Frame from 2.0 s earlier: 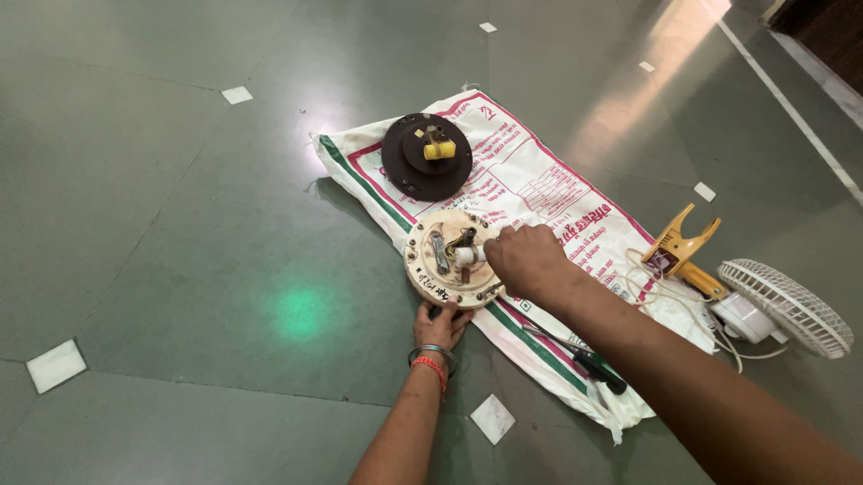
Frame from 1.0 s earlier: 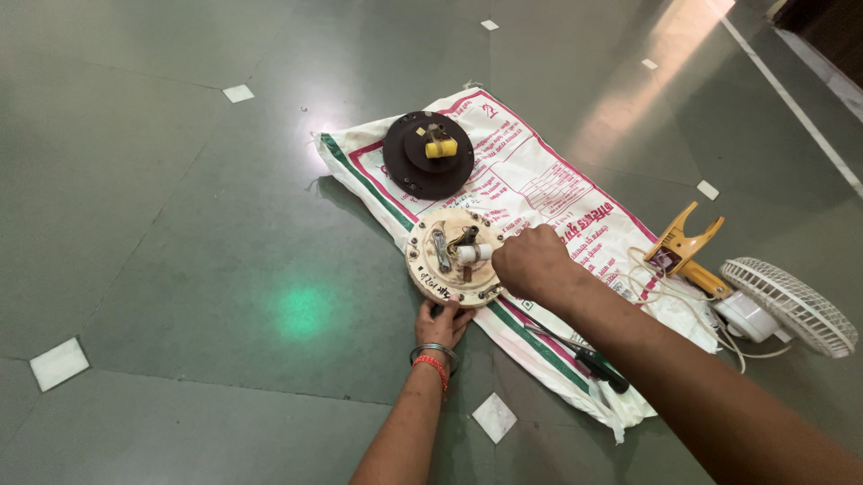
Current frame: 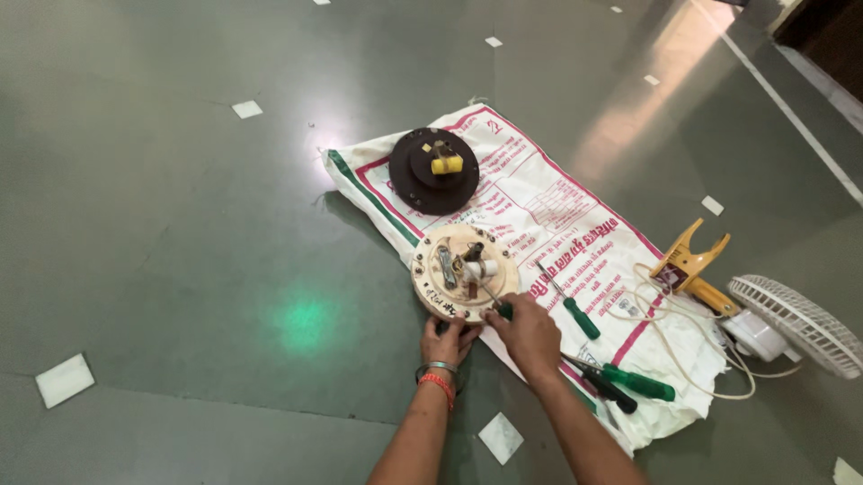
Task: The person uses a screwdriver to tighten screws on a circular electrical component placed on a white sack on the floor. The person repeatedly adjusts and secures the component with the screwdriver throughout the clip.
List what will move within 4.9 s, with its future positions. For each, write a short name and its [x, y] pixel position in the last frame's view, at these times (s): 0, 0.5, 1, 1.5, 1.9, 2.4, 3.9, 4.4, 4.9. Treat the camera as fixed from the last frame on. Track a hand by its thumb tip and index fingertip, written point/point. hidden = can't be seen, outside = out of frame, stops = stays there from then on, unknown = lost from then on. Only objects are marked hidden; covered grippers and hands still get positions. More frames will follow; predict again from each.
long green-handled screwdriver: [500, 304] [488, 306] [487, 311] [523, 367] [533, 375] stops
left hand: [460, 312]/[451, 307] [462, 317]/[451, 311] [463, 315]/[449, 309] [465, 315]/[452, 312] [491, 360]/[490, 353] [497, 366]/[497, 358] stops
right hand: [486, 315]/[501, 303] [490, 315]/[495, 306] [496, 320]/[492, 304] [505, 357]/[502, 354] [515, 370]/[509, 363] [510, 368]/[505, 369] [500, 366]/[495, 367] [497, 371]/[489, 363] [504, 369]/[497, 370]

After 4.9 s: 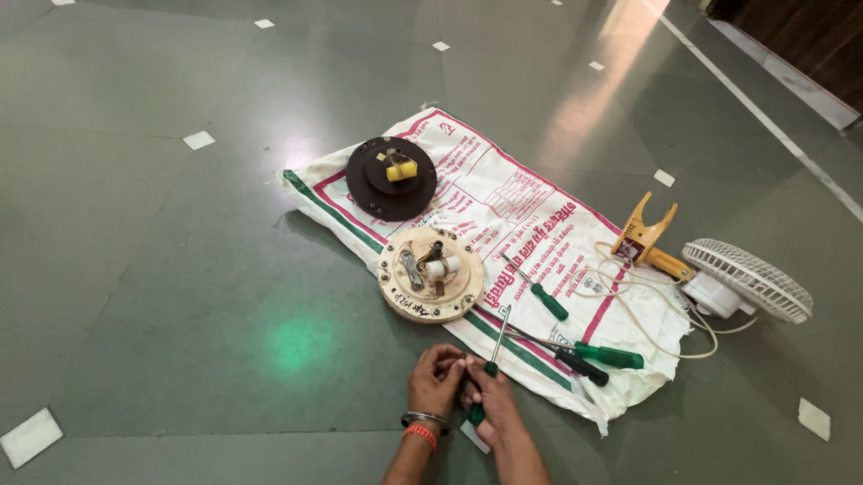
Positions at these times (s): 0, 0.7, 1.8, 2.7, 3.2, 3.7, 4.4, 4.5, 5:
long green-handled screwdriver: [492, 362] [492, 361] [484, 364] [501, 283] [482, 283] [477, 283] [468, 295] [464, 300] [488, 293]
left hand: [460, 361]/[457, 353] [458, 361]/[458, 355] [415, 338]/[412, 330] [415, 311]/[414, 317] stops
right hand: [470, 360]/[464, 362] [470, 359]/[467, 365] [475, 364]/[475, 358] [503, 286]/[501, 284] [484, 279]/[488, 278] [480, 278]/[491, 281] [476, 296]/[487, 288] [474, 292]/[485, 294] [485, 304]/[514, 288]

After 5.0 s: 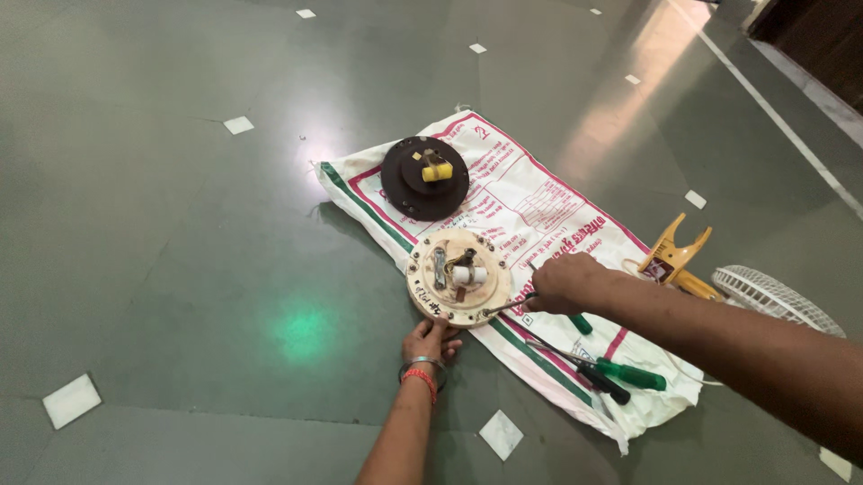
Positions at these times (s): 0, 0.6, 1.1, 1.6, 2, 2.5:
long green-handled screwdriver: [529, 300] [511, 308] [520, 300] [525, 303] [521, 301] hidden
round cream fan motor: [458, 276] [460, 276] [459, 276] [486, 286] [474, 278] [467, 272]
left hand: [443, 314]/[446, 318] [443, 316]/[446, 317] [447, 313]/[437, 320] [475, 306]/[475, 292] [458, 310]/[485, 292] [505, 318]/[496, 291]
right hand: [526, 312]/[555, 298] [526, 303]/[532, 297] [529, 303]/[543, 295] [540, 293]/[539, 293] [534, 295]/[540, 297] [520, 297]/[516, 286]

